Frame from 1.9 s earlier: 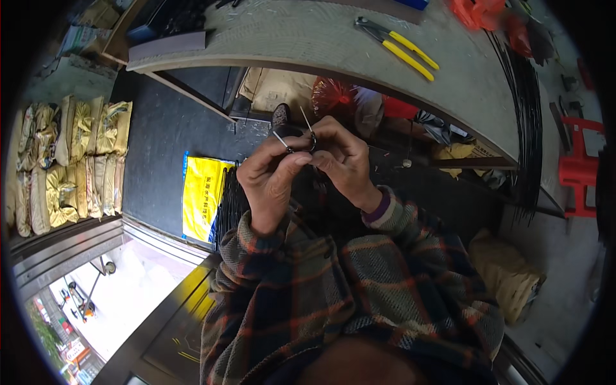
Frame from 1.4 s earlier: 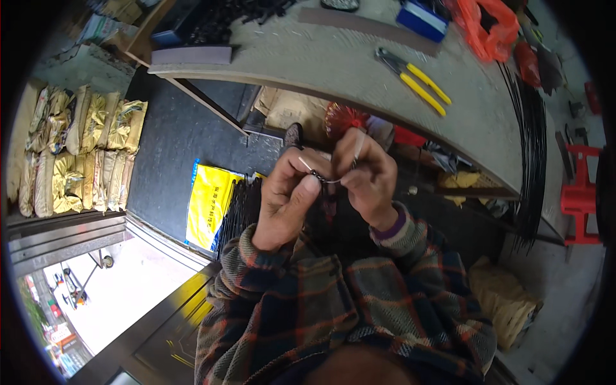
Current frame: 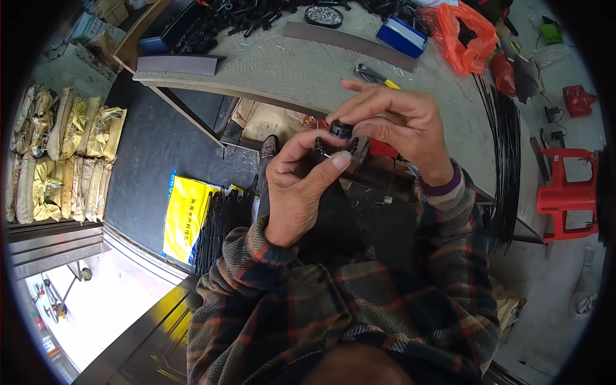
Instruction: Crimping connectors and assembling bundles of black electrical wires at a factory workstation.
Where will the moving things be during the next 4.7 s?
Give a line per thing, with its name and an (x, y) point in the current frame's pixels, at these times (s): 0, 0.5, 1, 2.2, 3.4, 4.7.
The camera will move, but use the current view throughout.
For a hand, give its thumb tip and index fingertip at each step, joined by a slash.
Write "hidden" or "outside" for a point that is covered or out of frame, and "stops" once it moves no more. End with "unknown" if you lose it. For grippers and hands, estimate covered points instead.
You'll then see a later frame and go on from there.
bundle of black rods threaded on thin wire: (329, 154) (337, 156) (323, 155) (263, 212) (285, 190) (297, 221)
black plastic ring hub: (341, 129) (352, 144) (332, 146) (275, 220) (259, 180) (284, 221)
left hand: (343, 158)/(335, 137) (343, 170)/(340, 144) (332, 169)/(323, 131) (265, 231)/(279, 202) (259, 189)/(249, 166) (308, 237)/(302, 202)
right hand: (356, 135)/(349, 122) (358, 151)/(356, 134) (339, 155)/(339, 139) (287, 235)/(288, 206) (276, 189)/(276, 169) (293, 215)/(280, 203)

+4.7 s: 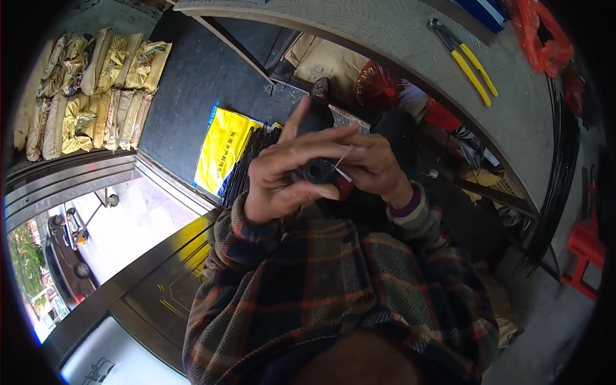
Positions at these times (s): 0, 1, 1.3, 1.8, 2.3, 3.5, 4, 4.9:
yellow-handled end-cutting pliers: (464, 60) (447, 76) (407, 100) (391, 128) (391, 223) (377, 210) (372, 162) outside
black plastic ring hub: (318, 170) (276, 153) (295, 160) (293, 157) (321, 216) (313, 204) (309, 178) (307, 127)
left hand: (342, 197)/(343, 153) (261, 174)/(305, 148) (265, 177)/(319, 155) (278, 166)/(313, 144) (338, 260)/(360, 194) (340, 246)/(355, 192) (345, 207)/(334, 148) (291, 127)/(329, 119)
right hand: (330, 166)/(318, 149) (442, 80)/(436, 76) (392, 99)/(371, 83) (379, 110)/(364, 103) (421, 266)/(394, 209) (409, 237)/(384, 201) (408, 165)/(398, 145) outside

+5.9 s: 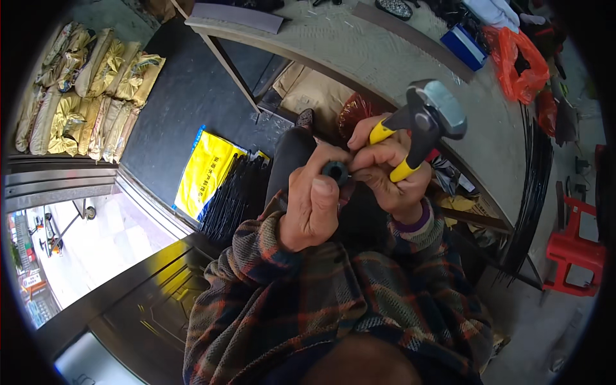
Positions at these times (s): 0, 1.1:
yellow-handled end-cutting pliers: (409, 133) (364, 160)
black plastic ring hub: (335, 173) (288, 190)
left hand: (325, 180)/(350, 163) (279, 206)/(308, 171)
right hand: (349, 179)/(357, 164) (310, 193)/(316, 179)

